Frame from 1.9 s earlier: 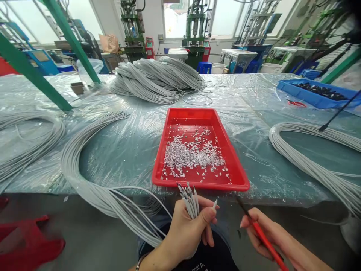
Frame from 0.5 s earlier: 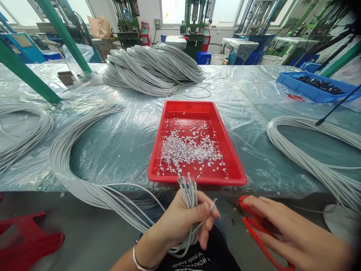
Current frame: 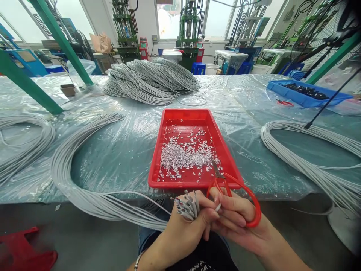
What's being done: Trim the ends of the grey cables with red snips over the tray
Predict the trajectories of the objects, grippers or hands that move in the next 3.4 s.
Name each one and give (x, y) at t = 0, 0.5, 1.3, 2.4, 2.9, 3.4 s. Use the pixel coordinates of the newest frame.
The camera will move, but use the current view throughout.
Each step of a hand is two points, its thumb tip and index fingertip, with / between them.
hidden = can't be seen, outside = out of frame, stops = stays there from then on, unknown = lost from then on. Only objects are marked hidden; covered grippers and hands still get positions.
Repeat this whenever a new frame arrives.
red-handled snips: (230, 190) (215, 148) (225, 192) (235, 188) (242, 204) (248, 220)
bundle of grey cables: (93, 203) (89, 207) (93, 200) (95, 200) (93, 205) (87, 212)
left hand: (222, 204)/(214, 218) (198, 185)/(199, 183) (199, 180)/(200, 180) (206, 184)/(206, 182) (200, 194)/(211, 201) (211, 197)/(207, 201)
right hand: (211, 188)/(219, 210) (200, 152)/(209, 158) (229, 215)/(227, 205) (225, 172)/(232, 178) unknown

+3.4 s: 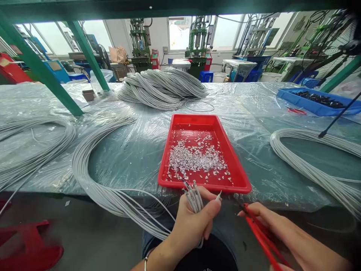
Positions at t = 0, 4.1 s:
red-handled snips: (257, 227) (265, 221)
left hand: (219, 196)/(214, 203) (231, 197)/(222, 204)
right hand: (261, 253)/(239, 208) (232, 200)/(233, 200)

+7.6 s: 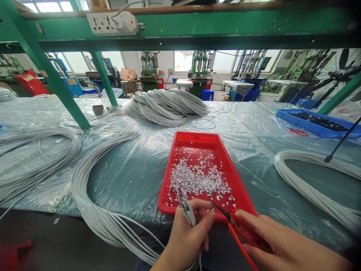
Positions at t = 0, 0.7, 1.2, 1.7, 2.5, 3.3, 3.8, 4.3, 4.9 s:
red-handled snips: (239, 228) (261, 207) (245, 246) (247, 256) hidden (223, 177) (235, 224) (236, 224) (246, 197)
bundle of grey cables: (107, 226) (101, 234) (97, 241) (95, 244) (99, 244) (101, 229) (105, 225) stops
left hand: (213, 209)/(213, 209) (204, 235)/(217, 234) (205, 233)/(212, 236) (223, 253)/(216, 241) (219, 230)/(228, 250) (202, 203)/(202, 195) (204, 204)/(208, 202) (207, 205)/(208, 202) (214, 220)/(225, 236)
right hand: (240, 239)/(229, 234) (255, 211)/(240, 203) outside/(229, 227) outside/(237, 264) unknown

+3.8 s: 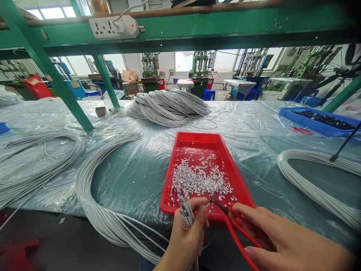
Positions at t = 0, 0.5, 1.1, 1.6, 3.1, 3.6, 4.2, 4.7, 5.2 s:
red-handled snips: (237, 224) (238, 224) (248, 197) (254, 245) hidden hidden (236, 222) (240, 236) (246, 222)
left hand: (205, 204)/(210, 202) (209, 205)/(209, 202) (216, 220)/(227, 236) (214, 222)/(219, 230) (233, 246)/(227, 261) (219, 222)/(216, 227) (210, 207)/(208, 205) (217, 212)/(213, 212) (214, 214)/(217, 214)
right hand: (239, 246)/(223, 215) (235, 240)/(222, 219) (231, 205)/(227, 187) outside/(236, 220) unknown

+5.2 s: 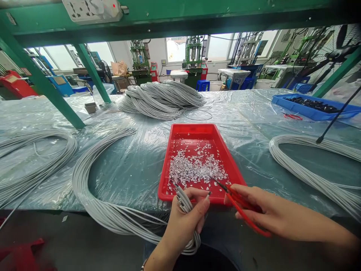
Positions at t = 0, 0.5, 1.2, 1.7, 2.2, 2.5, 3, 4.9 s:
red-handled snips: (238, 202) (245, 195) (240, 236) (245, 240) (243, 201) (243, 230) (243, 233) (237, 224)
bundle of grey cables: (107, 215) (104, 222) (103, 226) (106, 220) (109, 217) (111, 217) (110, 217) (108, 220)
left hand: (208, 197)/(212, 198) (215, 239)/(213, 233) (220, 219)/(212, 216) (220, 222)/(215, 220) (212, 199)/(211, 199) (207, 199)/(208, 205) (205, 202)/(209, 214) (200, 199)/(205, 213)
right hand: (232, 209)/(219, 196) (228, 207)/(234, 202) (240, 256)/(225, 224) (239, 250)/(240, 250) (234, 210)/(231, 207) (239, 243)/(229, 226) (235, 245)/(224, 226) (236, 231)/(232, 220)

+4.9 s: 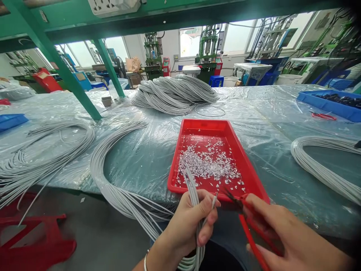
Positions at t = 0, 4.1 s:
red-handled snips: (249, 224) (285, 205)
left hand: (211, 192)/(215, 208) (224, 204)/(227, 205)
right hand: (247, 231)/(244, 219) (283, 223)/(250, 201)

